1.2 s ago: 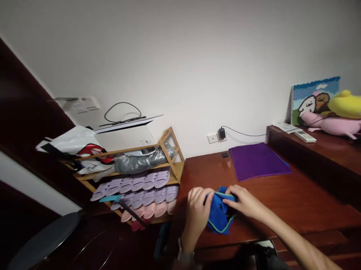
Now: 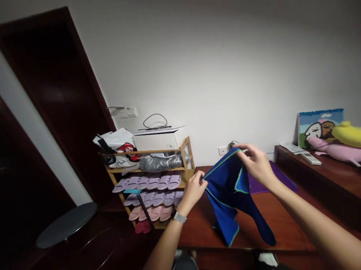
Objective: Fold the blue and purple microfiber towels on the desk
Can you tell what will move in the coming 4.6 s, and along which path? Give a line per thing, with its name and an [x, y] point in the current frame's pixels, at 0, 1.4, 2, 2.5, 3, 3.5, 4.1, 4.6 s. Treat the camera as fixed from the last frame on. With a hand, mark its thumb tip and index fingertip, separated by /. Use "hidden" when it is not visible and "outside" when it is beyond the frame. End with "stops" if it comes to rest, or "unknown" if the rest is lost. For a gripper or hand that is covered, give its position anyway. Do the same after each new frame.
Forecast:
blue microfiber towel: [231, 194] [255, 214] [243, 161] [240, 202] [242, 210] [241, 214] stops
left hand: [201, 181]/[205, 178] [186, 178]/[184, 183] [183, 155]/[183, 153] [193, 224]/[196, 220] [184, 239]/[193, 231] [189, 226]/[194, 219] [206, 191]/[203, 184] [208, 189]/[206, 183]

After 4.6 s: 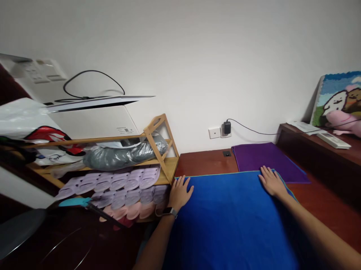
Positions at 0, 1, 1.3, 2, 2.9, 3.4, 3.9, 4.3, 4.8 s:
left hand: [194, 185]/[191, 177] [216, 185]/[213, 176] [207, 192]/[203, 182] [209, 218]/[206, 202] [192, 253]/[191, 227] [206, 244]/[207, 221] [177, 243]/[176, 221] [186, 235]/[188, 216] outside/[341, 262]
right hand: [257, 176]/[258, 168] [236, 183]/[235, 174] [246, 187]/[243, 177] [242, 210]/[241, 195] [286, 242]/[278, 218] [256, 235]/[251, 212] [299, 225]/[295, 209] [302, 213]/[296, 204] [280, 171]/[275, 170]

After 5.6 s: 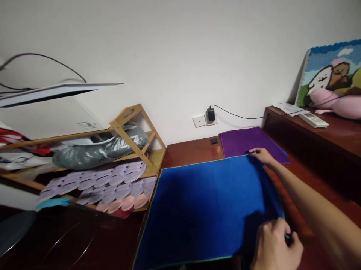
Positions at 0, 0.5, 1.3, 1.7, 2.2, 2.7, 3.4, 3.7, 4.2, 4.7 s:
blue microfiber towel: [212, 210] [195, 215] [176, 225] [175, 226] [180, 222] [186, 218] [186, 218] [187, 217] stops
left hand: [290, 239]/[290, 235] [220, 243]/[222, 248] outside/[150, 261] outside outside [165, 257]/[160, 237] [231, 229]/[224, 206] [231, 220]/[224, 200] [237, 229]/[229, 205] [227, 225]/[221, 203]
right hand: [250, 154]/[248, 152] [211, 158]/[209, 159] [165, 174]/[164, 176] [162, 176]/[161, 177] [162, 176]/[161, 174] [166, 182]/[165, 176] [199, 175]/[200, 166] [205, 170]/[205, 161] [206, 174]/[205, 165] [208, 178]/[207, 168]

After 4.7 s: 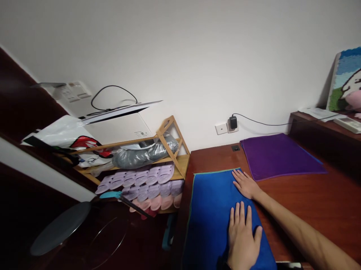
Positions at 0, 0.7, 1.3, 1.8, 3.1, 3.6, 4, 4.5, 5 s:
left hand: [259, 230]/[251, 207] [220, 176]/[216, 169] [234, 184]/[230, 174] [206, 190]/[202, 181] [205, 207]/[201, 194] [236, 214]/[229, 198] [206, 219]/[200, 203] [230, 218]/[225, 201] [207, 233]/[202, 213]
right hand: [233, 183]/[231, 173] [233, 177]/[233, 168] [234, 179]/[235, 171] [236, 180]/[237, 172] [242, 207]/[243, 192] [245, 207]/[244, 193] [247, 218]/[246, 200] [248, 220]/[248, 202] [252, 227]/[250, 207]

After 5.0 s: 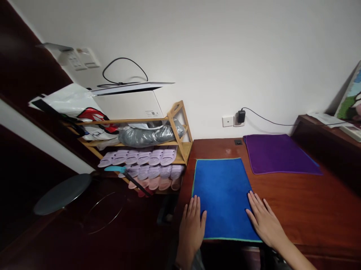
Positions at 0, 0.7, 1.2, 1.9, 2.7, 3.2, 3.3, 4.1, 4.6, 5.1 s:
left hand: [204, 211]/[202, 195] [233, 196]/[229, 182] [207, 200]/[202, 187] [224, 167]/[219, 160] [230, 171]/[227, 163] [203, 176]/[199, 168] [203, 176]/[199, 167] [227, 186]/[222, 175] [207, 187]/[201, 175] [252, 202]/[245, 186]
right hand: [246, 211]/[246, 194] [242, 195]/[243, 183] [236, 172]/[239, 164] [236, 168]/[238, 160] [236, 171]/[238, 163] [237, 172]/[239, 164] [238, 174]/[240, 166] [240, 182]/[242, 172] [242, 193]/[243, 182] [243, 200]/[241, 186]

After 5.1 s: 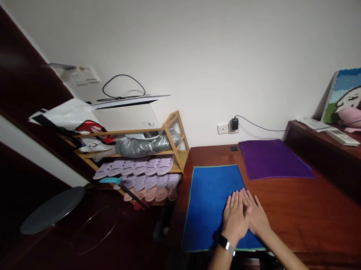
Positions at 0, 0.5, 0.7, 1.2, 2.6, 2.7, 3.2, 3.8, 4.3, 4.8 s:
left hand: [248, 209]/[242, 193] [202, 214]/[195, 199] [202, 213]/[195, 199] [249, 230]/[241, 208] [219, 175]/[215, 168] [208, 174]/[205, 168] [203, 174]/[199, 168] [223, 191]/[217, 181] [202, 193]/[196, 183] [237, 199]/[232, 186]
right hand: [241, 207]/[238, 193] [241, 207]/[242, 193] [244, 220]/[245, 203] [248, 224]/[245, 206] [232, 174]/[234, 167] [232, 174]/[234, 167] [235, 182]/[238, 173] [236, 181]/[238, 173] [236, 191]/[238, 180] [236, 193]/[237, 183]

